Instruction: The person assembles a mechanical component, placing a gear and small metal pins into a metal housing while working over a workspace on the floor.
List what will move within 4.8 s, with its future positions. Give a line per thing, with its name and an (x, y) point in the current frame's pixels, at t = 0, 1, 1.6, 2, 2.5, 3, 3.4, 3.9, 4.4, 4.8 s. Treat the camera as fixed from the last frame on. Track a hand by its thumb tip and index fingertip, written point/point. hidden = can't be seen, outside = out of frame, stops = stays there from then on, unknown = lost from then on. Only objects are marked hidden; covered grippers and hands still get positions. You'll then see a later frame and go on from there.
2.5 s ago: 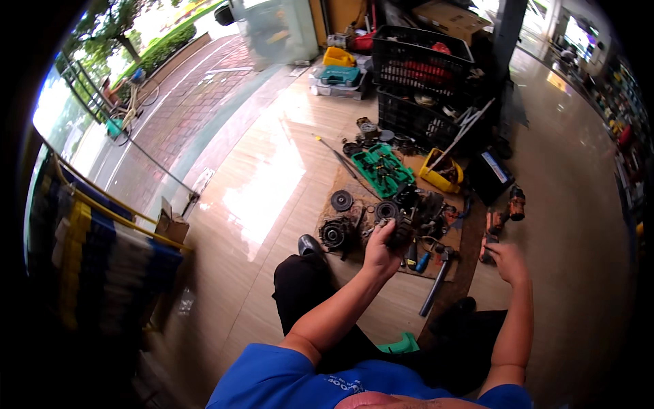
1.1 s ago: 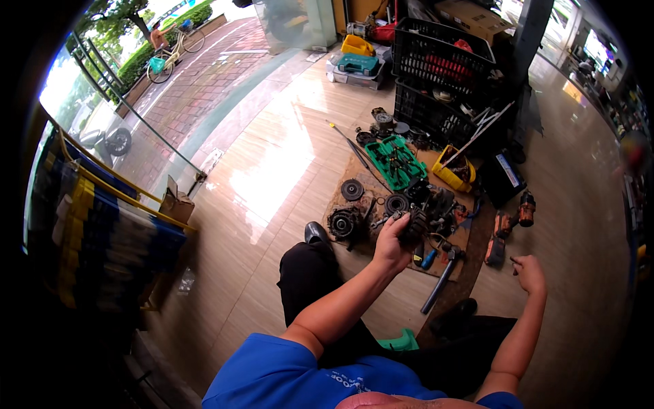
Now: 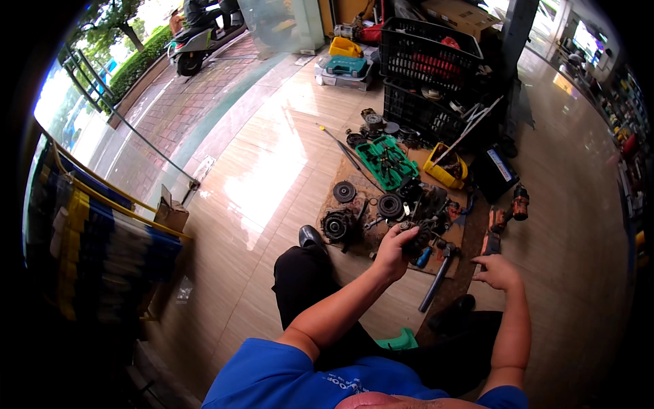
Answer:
dark round metal rotor with bearing: (414, 239) (437, 261) (437, 267) (435, 268) (435, 268) (435, 269) (434, 267) stops
small thin dark metal tool: (477, 268) (461, 263) (453, 274) (452, 274) (448, 275) (447, 277) (444, 275) (445, 276) (447, 272) (445, 269)
left hand: (415, 229)/(416, 225) (443, 268)/(440, 258) (442, 278)/(440, 264) (438, 278)/(434, 264) (437, 280)/(435, 265) (436, 281)/(436, 266) (434, 278)/(434, 262) (435, 279)/(434, 262) (437, 275)/(432, 256) (437, 276)/(432, 257)
right hand: (474, 278)/(474, 261) (460, 269)/(456, 266) (457, 278)/(456, 275) (455, 278)/(455, 276) (452, 280)/(452, 276) (451, 285)/(451, 278) (448, 282)/(446, 277) (448, 282)/(447, 277) (450, 277)/(446, 276) (447, 275)/(445, 271)

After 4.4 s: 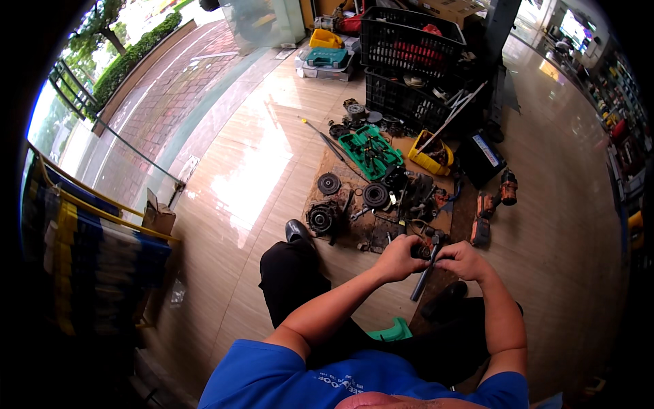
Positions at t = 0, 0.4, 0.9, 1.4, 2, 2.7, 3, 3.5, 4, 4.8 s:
small thin dark metal tool: (435, 261) (434, 258) (438, 261) (436, 264) (440, 263) (445, 263) (445, 267) (447, 265) (445, 268) (450, 262)
right hand: (439, 266)/(435, 265) (436, 263)/(434, 259) (442, 267)/(436, 263) (442, 269)/(434, 265) (448, 268)/(440, 264) (451, 268)/(444, 262) (449, 273)/(444, 267) (454, 270)/(445, 266) (450, 275)/(443, 270) (455, 266)/(450, 261)

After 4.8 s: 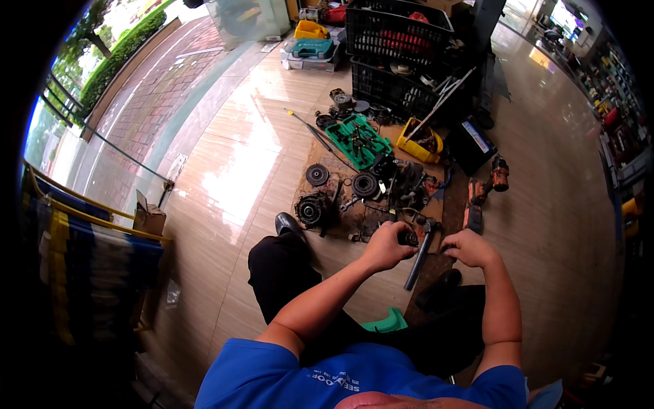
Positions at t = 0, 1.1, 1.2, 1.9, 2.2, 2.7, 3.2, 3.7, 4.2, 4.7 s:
dark round metal rotor with bearing: (407, 238) (390, 220) (390, 220) (389, 218) (388, 217) (391, 221) (402, 225) (402, 225) (401, 221) (400, 217)
small thin dark metal tool: (442, 251) (455, 235) (456, 234) (464, 229) (464, 228) (452, 232) (432, 237) (427, 239) (417, 235) (412, 231)
left hand: (415, 251)/(407, 233) (398, 220)/(393, 210) (398, 220)/(393, 210) (398, 218)/(392, 211) (397, 216)/(391, 209) (399, 220)/(393, 213) (412, 226)/(405, 219) (410, 225)/(403, 216) (411, 222)/(402, 212) (408, 216)/(397, 205)
right hand: (447, 254)/(443, 250) (458, 238)/(455, 235) (459, 237)/(456, 234) (467, 232)/(463, 227) (468, 230)/(463, 224) (455, 238)/(451, 224) (434, 243)/(431, 236) (428, 245)/(427, 239) (417, 243)/(417, 235) (412, 237)/(416, 234)

